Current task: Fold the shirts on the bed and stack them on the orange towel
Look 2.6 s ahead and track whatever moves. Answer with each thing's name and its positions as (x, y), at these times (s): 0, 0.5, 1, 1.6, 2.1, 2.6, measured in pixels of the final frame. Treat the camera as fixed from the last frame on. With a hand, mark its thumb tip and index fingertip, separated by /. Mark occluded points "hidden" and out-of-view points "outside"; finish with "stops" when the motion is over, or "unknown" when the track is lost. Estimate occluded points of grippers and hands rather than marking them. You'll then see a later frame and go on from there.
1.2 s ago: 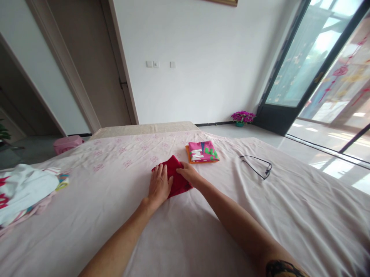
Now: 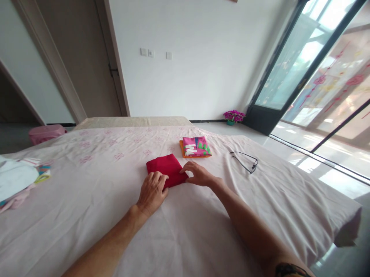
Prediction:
left hand: (164, 187)/(168, 179) (161, 185)/(166, 183) (167, 179)/(166, 170) (144, 176)/(147, 168) (119, 182)/(124, 174) (120, 182)/(126, 175)
right hand: (188, 179)/(181, 174) (189, 177)/(181, 177) (179, 164)/(172, 159) (177, 167)/(177, 161) (167, 166)/(177, 165) (169, 162)/(176, 166)

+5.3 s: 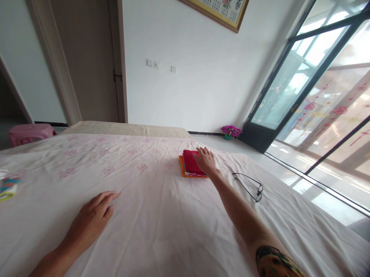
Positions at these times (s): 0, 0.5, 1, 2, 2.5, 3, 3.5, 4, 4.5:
dark red shirt: (194, 162) (194, 163) (192, 164) (193, 174) stops
white printed T-shirt: outside outside outside outside (91, 219) (108, 206) (105, 209) stops
left hand: (111, 206)/(118, 195) (111, 205)/(119, 195) (107, 207)/(119, 195) outside (78, 209)/(87, 211) (59, 212)/(60, 204) (39, 219)/(53, 213) (36, 228)/(49, 225) (37, 229)/(48, 229)
right hand: (196, 155)/(198, 149) (190, 160)/(190, 155) (191, 159)/(191, 155) (150, 192)/(148, 184) (152, 193)/(148, 186) (147, 198)/(143, 187) (151, 196)/(145, 195) (150, 196)/(145, 198) (147, 198)/(141, 195)

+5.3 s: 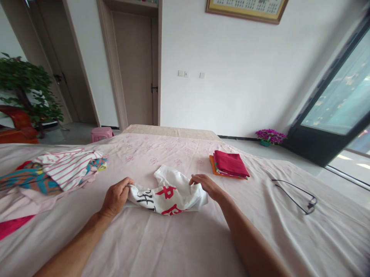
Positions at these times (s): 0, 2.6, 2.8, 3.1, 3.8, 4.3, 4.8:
white printed T-shirt: (168, 195) (158, 179) (156, 167) (156, 118) (157, 165) (159, 167) (158, 168)
left hand: (127, 187)/(132, 188) (112, 156)/(112, 156) unknown
right hand: (193, 177)/(191, 184) (205, 152)/(204, 144) (196, 138)/(196, 131) (209, 112)/(212, 100) (201, 183)/(188, 179) (207, 180)/(202, 179) (199, 191)/(195, 192)

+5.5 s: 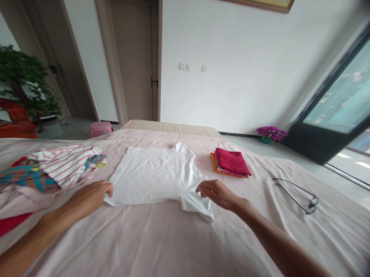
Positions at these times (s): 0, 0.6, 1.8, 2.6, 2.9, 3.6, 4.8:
left hand: (102, 196)/(112, 196) (167, 174)/(164, 164) (156, 156)/(153, 151) (157, 170)/(154, 162) (146, 182)/(145, 171) (168, 202)/(171, 194) (176, 206)/(181, 199)
right hand: (202, 191)/(196, 194) (180, 185)/(182, 172) (176, 157)/(179, 152) (167, 173)/(170, 163) (181, 180)/(183, 170) (211, 185)/(204, 180) (208, 203)/(203, 202)

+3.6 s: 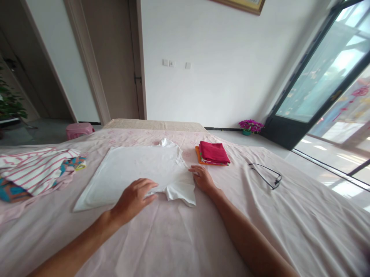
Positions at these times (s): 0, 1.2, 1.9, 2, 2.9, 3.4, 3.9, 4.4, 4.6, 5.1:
left hand: (153, 194)/(156, 186) (161, 197)/(166, 190) (162, 190)/(169, 183) (161, 189)/(168, 183) (174, 196)/(172, 199) (173, 201)/(170, 203) (149, 167)/(151, 168) (135, 177)/(135, 167) (135, 177)/(135, 167) (117, 185)/(119, 173)
right hand: (195, 175)/(189, 171) (191, 190)/(187, 190) (189, 194)/(189, 194) (191, 194)/(190, 194) (199, 187)/(188, 184) (187, 193)/(183, 180) (175, 172)/(176, 161) (173, 162)/(177, 156) (173, 162)/(178, 154) (172, 174)/(172, 164)

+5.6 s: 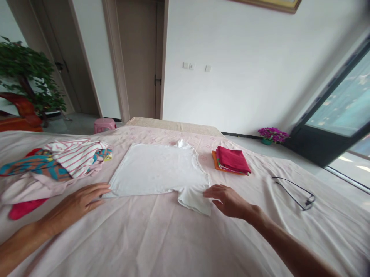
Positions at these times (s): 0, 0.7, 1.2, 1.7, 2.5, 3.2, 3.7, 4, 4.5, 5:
left hand: (105, 200)/(113, 190) (103, 194)/(107, 194) (125, 160)/(123, 162) (122, 167)/(119, 161) (122, 171)/(121, 165) (121, 173)/(121, 166) (118, 174)/(118, 167) (128, 174)/(132, 164) (138, 185)/(140, 172) (121, 178)/(120, 168)
right hand: (214, 200)/(202, 196) (215, 192)/(211, 195) (196, 156)/(194, 158) (200, 169)/(200, 163) (193, 166)/(190, 164) (199, 170)/(196, 166) (201, 173)/(199, 168) (199, 172)/(196, 167) (187, 178)/(187, 167) (192, 176)/(194, 167)

